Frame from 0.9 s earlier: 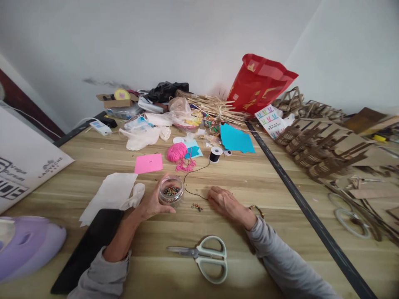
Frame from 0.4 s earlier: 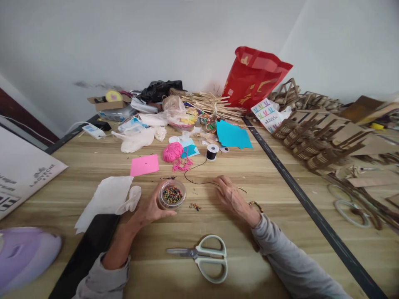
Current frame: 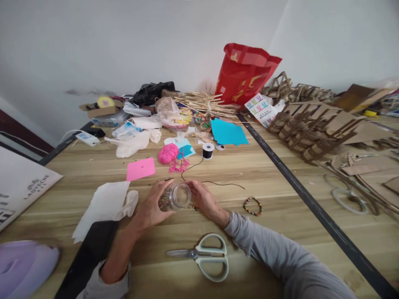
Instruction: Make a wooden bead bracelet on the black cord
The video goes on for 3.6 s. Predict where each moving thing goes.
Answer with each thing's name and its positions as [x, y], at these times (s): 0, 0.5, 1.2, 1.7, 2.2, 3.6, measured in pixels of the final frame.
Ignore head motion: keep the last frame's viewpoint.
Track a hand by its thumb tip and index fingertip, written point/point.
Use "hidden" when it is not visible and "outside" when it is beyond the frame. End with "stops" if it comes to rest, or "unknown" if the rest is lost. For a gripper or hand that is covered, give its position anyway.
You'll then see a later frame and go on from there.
left hand: [173, 207]/[173, 180] [175, 205]/[178, 184] [176, 209]/[168, 182] [177, 208]/[169, 182] [178, 208]/[169, 181] [184, 206]/[172, 180]

